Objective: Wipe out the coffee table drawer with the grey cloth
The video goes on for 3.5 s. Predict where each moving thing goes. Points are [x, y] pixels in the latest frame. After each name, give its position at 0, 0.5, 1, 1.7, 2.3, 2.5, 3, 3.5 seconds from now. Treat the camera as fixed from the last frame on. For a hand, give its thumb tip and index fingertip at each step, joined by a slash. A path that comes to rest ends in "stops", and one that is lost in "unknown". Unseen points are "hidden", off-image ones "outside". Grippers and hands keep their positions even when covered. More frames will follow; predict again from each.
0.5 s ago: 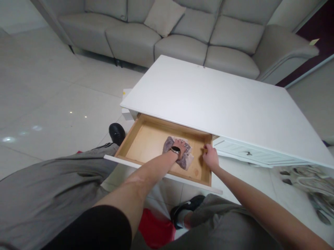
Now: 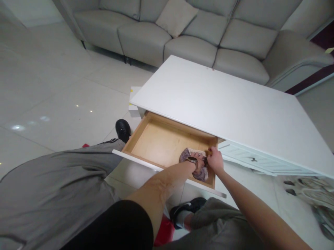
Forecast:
grey patterned cloth: [195, 163] [173, 152] [152, 141] [155, 134] [156, 130] [157, 130] [181, 139] [195, 147]

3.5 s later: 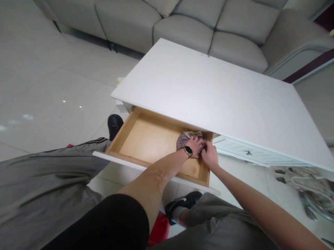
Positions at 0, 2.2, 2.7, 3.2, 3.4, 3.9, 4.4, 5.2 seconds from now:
grey patterned cloth: [190, 143] [145, 147] [165, 147] [187, 159] [187, 159] [183, 137] [144, 125] [190, 136]
left hand: [200, 156]/[201, 146] [146, 152]/[153, 148] [177, 155]/[179, 153] [199, 168]/[201, 166] [195, 166]/[197, 167] [190, 142]/[192, 135] [149, 122]/[145, 118] [199, 135]/[194, 129]

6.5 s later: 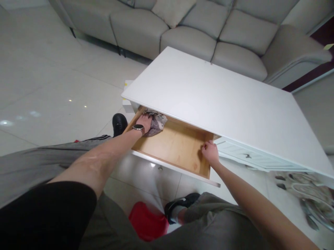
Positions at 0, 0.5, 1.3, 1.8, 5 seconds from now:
grey patterned cloth: [154, 122] [157, 135] [146, 124] [138, 117] [127, 115]
left hand: [151, 123]/[152, 117] [155, 136]/[160, 132] unknown

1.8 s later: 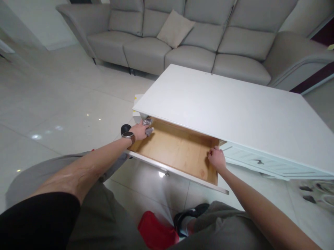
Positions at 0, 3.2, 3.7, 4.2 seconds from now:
grey patterned cloth: [147, 126] [138, 125] [144, 127] [147, 138]
left hand: [149, 133]/[148, 130] [145, 126]/[142, 126] [143, 133]/[145, 128] [146, 138]/[147, 136]

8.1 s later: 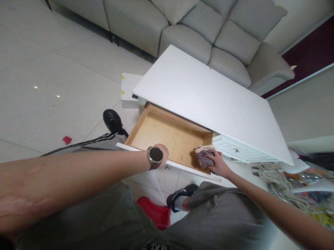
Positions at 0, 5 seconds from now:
grey patterned cloth: [205, 156] [196, 156]
wooden drawer with white front: [170, 140] [176, 135]
left hand: [158, 164]/[160, 163] [134, 139]/[134, 139]
right hand: [209, 166]/[204, 157] [208, 166]/[196, 153]

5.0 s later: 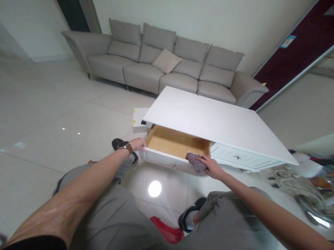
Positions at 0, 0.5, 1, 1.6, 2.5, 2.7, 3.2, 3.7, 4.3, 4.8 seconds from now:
grey patterned cloth: [196, 162] [198, 161] [193, 159] [181, 156] [144, 144] [146, 145] [175, 153] [202, 158] [217, 155] [221, 164]
left hand: [144, 153]/[144, 152] [146, 147]/[145, 148] [148, 149]/[143, 149] [143, 147]/[145, 146] [151, 127]/[153, 127] [151, 129]/[153, 129] [152, 136]/[152, 136] [157, 148]/[156, 150] [155, 146]/[156, 144] [159, 148]/[159, 145]
right hand: [208, 170]/[196, 159] [200, 175]/[195, 161] [195, 166]/[196, 157] [179, 162]/[181, 153] [140, 149]/[139, 139] [143, 152]/[142, 140] [175, 163]/[173, 150] [203, 165]/[203, 155] [222, 160]/[224, 158] [224, 167]/[226, 168]

